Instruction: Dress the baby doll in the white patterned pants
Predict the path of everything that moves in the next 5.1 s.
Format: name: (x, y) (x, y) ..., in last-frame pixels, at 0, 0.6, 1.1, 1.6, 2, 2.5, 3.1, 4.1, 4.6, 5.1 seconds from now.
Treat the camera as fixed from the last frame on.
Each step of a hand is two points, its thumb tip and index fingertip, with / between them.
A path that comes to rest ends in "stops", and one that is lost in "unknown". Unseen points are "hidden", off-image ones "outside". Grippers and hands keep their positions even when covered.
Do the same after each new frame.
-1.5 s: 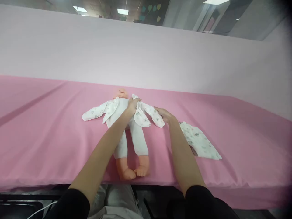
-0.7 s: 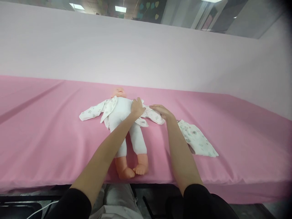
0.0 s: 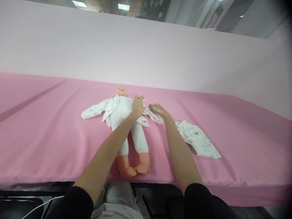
left hand: (141, 106)/(144, 99) (142, 104)/(145, 97) (125, 97)/(128, 90) (116, 102)/(110, 101) (119, 97)/(115, 100) (125, 99)/(128, 87) (113, 112)/(115, 110) (120, 106)/(119, 104) (126, 110)/(119, 104) unknown
right hand: (149, 106)/(150, 110) (146, 105)/(147, 108) (140, 100)/(137, 102) (124, 109)/(127, 105) (131, 105)/(129, 107) (129, 101)/(127, 102) (132, 103)/(134, 104) (132, 103)/(132, 105) (128, 104)/(130, 100) (129, 104)/(128, 99)

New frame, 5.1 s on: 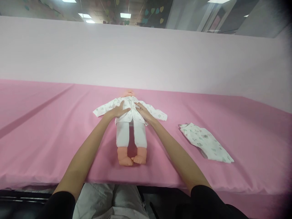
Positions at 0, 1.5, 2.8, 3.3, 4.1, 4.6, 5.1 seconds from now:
white patterned pants: (205, 142) (205, 142) (205, 142) (205, 142) (212, 143) stops
right hand: (135, 108)/(134, 102) (136, 119)/(139, 112) (137, 119)/(139, 112) (169, 113)/(177, 108) (185, 124)/(190, 125) (185, 125)/(190, 126) (189, 128)/(190, 126)

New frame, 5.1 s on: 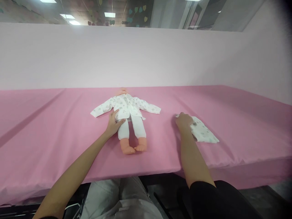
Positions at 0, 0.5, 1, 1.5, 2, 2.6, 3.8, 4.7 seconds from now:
white patterned pants: (201, 130) (147, 87) (120, 85) (124, 93) (112, 96) hidden (127, 92) (126, 110)
left hand: (125, 119)/(119, 110) (123, 91)/(118, 81) (121, 78)/(119, 81) (118, 80)/(118, 79) (107, 75)/(107, 76) (94, 70)/(92, 72) (95, 69)/(84, 46) (116, 88)/(116, 88)
right hand: (180, 118)/(181, 116) (155, 72)/(154, 68) (134, 70)/(131, 72) (130, 81)/(129, 70) (122, 113)/(115, 93) (126, 83)/(124, 86) (188, 52)/(176, 48) (151, 81)/(149, 77)

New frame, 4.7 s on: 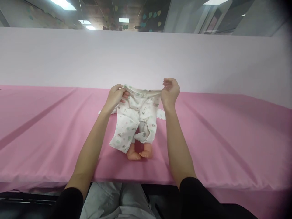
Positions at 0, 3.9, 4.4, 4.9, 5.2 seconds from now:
white patterned pants: (137, 114) (141, 112) (137, 119) (145, 105) (140, 111)
left hand: (126, 90)/(127, 91) (126, 96)/(127, 92) (117, 99)/(121, 92) (130, 92)/(132, 91) (127, 92)/(126, 88)

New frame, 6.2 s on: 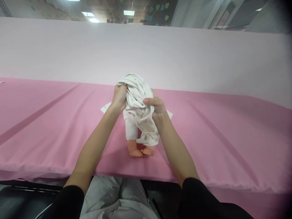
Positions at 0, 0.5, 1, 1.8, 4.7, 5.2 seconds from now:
baby doll: (132, 127) (132, 127) (132, 127) (137, 116) hidden hidden
white patterned pants: (141, 106) (168, 106) (184, 118) (158, 134) (142, 132) (141, 135)
left hand: (131, 81)/(131, 84) (157, 89)/(159, 81) (167, 100)/(167, 96) (135, 158)/(146, 132) unknown
right hand: (139, 99)/(133, 88) (179, 100)/(183, 98) (194, 91)/(195, 92) (161, 139)/(161, 140) (137, 116)/(133, 111) (144, 126)/(139, 129)

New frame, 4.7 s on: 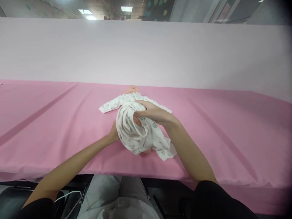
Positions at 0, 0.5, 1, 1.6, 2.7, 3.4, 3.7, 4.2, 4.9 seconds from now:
baby doll: hidden hidden (135, 105) (135, 105) (134, 113) stops
white patterned pants: (139, 131) (137, 134) (136, 135) (138, 136) (142, 132) (144, 134) (145, 133) stops
right hand: (134, 115)/(130, 110) (141, 125)/(135, 128) (136, 122)/(132, 124) (136, 124)/(132, 128) (149, 129)/(142, 124) (149, 134)/(145, 129) (148, 129)/(148, 126) (155, 122)/(155, 118) (151, 122)/(148, 117)

